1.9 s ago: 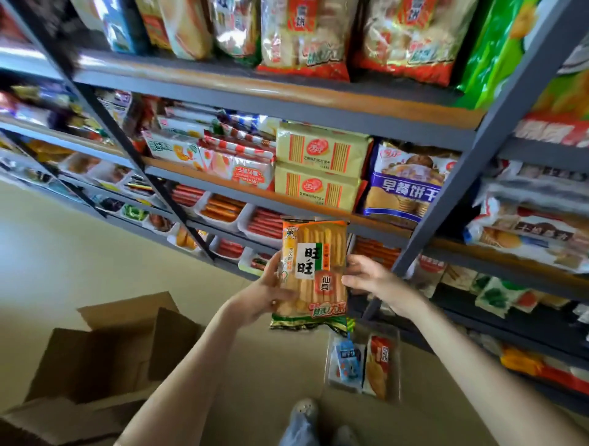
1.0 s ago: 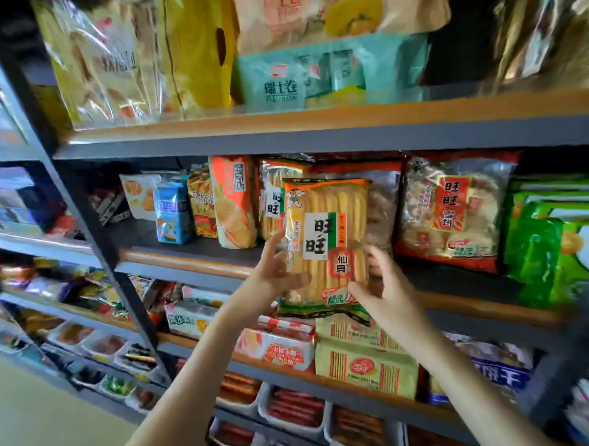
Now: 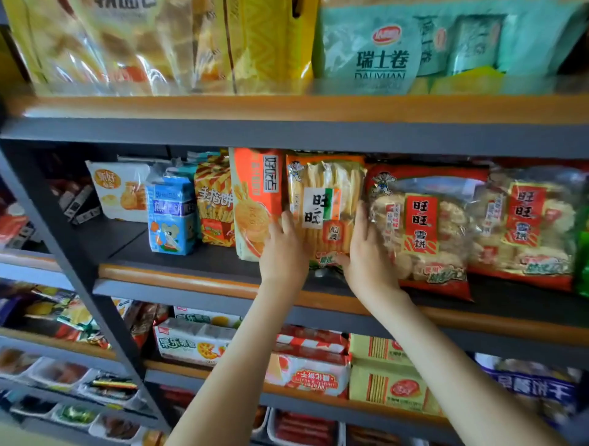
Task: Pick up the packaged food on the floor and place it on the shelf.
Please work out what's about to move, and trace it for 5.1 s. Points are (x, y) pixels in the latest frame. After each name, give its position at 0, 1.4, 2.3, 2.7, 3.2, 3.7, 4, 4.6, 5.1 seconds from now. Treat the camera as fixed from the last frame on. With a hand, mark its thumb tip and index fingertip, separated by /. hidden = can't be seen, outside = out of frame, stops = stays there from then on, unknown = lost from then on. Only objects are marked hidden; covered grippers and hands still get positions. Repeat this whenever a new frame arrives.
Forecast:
tall red and cream biscuit pack: outside outside outside outside outside outside (259, 392) (247, 241) (253, 214)
left hand: (308, 238)/(284, 209) outside outside outside outside outside (226, 362)/(239, 379) (223, 220)/(225, 235) (236, 211)/(239, 196)
right hand: (337, 251)/(365, 197) outside outside outside outside outside/(342, 444) (276, 380)/(267, 348) (242, 217)/(250, 197) (255, 210)/(271, 166)

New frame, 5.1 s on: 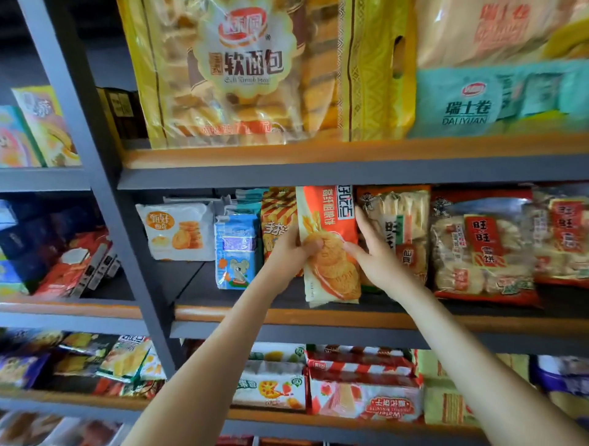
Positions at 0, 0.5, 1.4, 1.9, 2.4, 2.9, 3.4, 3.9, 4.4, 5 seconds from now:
blue koala biscuit pack: outside outside outside outside outside outside outside outside outside (272, 321)
left hand: (319, 242)/(316, 228) (317, 255)/(310, 244) outside outside outside outside outside outside outside (259, 347)/(249, 308)
right hand: (342, 239)/(354, 198) (341, 268)/(347, 232) outside outside outside outside outside outside outside (283, 354)/(289, 299)

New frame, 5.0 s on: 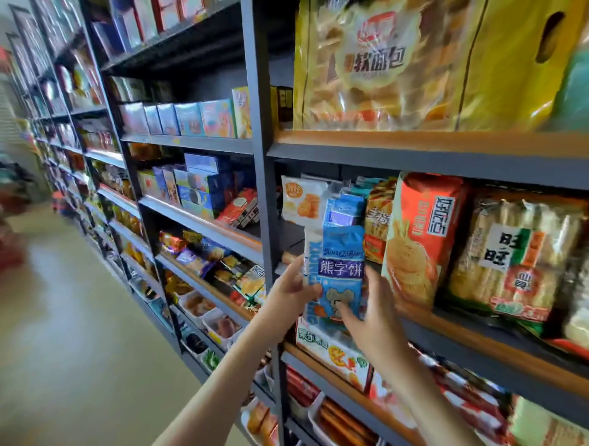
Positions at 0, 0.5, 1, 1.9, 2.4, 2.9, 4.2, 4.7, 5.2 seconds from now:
blue koala biscuit pack: (335, 273) (331, 225) (329, 231) hidden hidden hidden hidden hidden hidden
left hand: (320, 287)/(323, 259) (318, 229)/(326, 212) (315, 233)/(321, 220) outside outside outside outside outside outside
right hand: (339, 304)/(358, 265) (333, 241)/(350, 217) (329, 245)/(343, 224) outside outside outside outside outside outside

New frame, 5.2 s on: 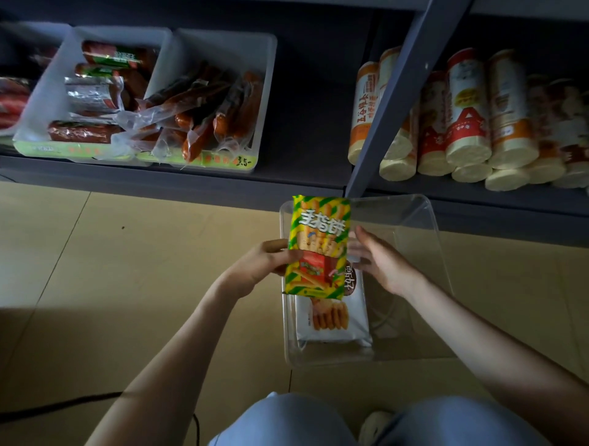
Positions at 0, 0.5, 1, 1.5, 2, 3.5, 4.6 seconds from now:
green and yellow striped finger biscuit pack: (318, 246) (292, 239) (222, 134) hidden hidden hidden hidden
white cookie pack: (331, 311) (330, 296) (367, 207) hidden hidden hidden hidden
left hand: (306, 253)/(306, 252) (284, 249)/(286, 250) (150, 124)/(223, 179) unknown
right hand: (352, 227)/(341, 235) (331, 285)/(335, 282) (369, 196)/(364, 180) unknown

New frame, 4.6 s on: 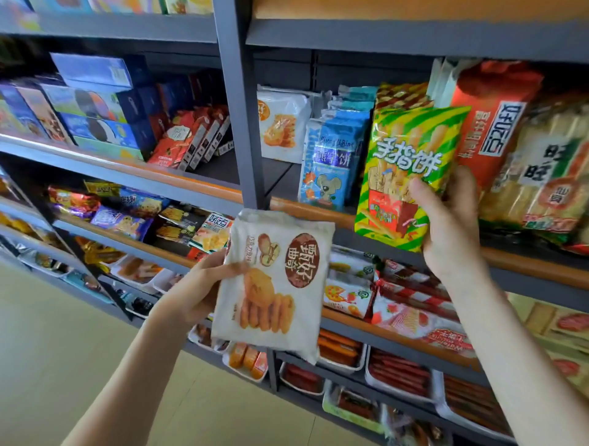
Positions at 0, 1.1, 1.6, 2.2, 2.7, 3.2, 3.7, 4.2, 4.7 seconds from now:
green and yellow striped finger biscuit pack: (407, 177) (385, 168) (380, 167) stops
white cookie pack: (274, 282) (301, 230) (235, 219) (114, 152) (152, 124) (204, 120) (253, 127) (261, 136) (258, 133)
left hand: (254, 270)/(258, 259) (274, 223)/(282, 214) (202, 225)/(223, 209) (87, 156)/(99, 151) (136, 140)/(138, 134) (163, 120)/(154, 113) (211, 124)/(213, 126) (240, 111)/(226, 103) (232, 93)/(243, 100)
right hand: (416, 174)/(431, 157) (399, 186)/(416, 167) (284, 223)/(292, 187) (135, 150)/(154, 129) (161, 138)/(172, 87) (201, 120)/(194, 71) (253, 125)/(250, 84) (251, 145)/(259, 91) (245, 149)/(253, 97)

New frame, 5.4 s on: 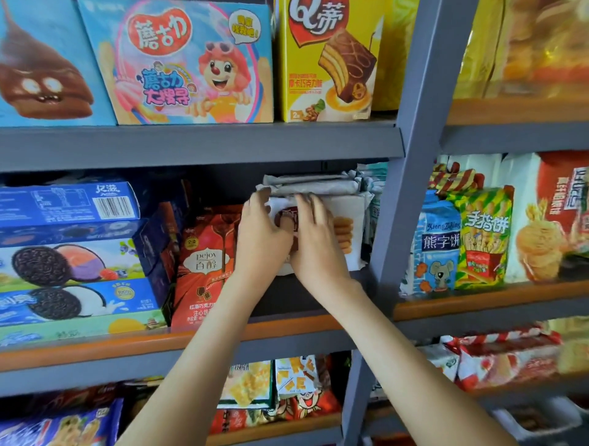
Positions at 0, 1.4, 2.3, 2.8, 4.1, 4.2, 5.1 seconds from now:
white cookie pack: (313, 232) (358, 231) (358, 231) (358, 231) hidden hidden hidden
left hand: (283, 212)/(267, 185) (441, 265)/(445, 200) (454, 250)/(494, 200) (499, 262)/(538, 204) outside outside outside
right hand: (294, 236)/(297, 187) (462, 284)/(469, 220) (529, 275)/(544, 209) (525, 268)/(550, 203) outside outside outside

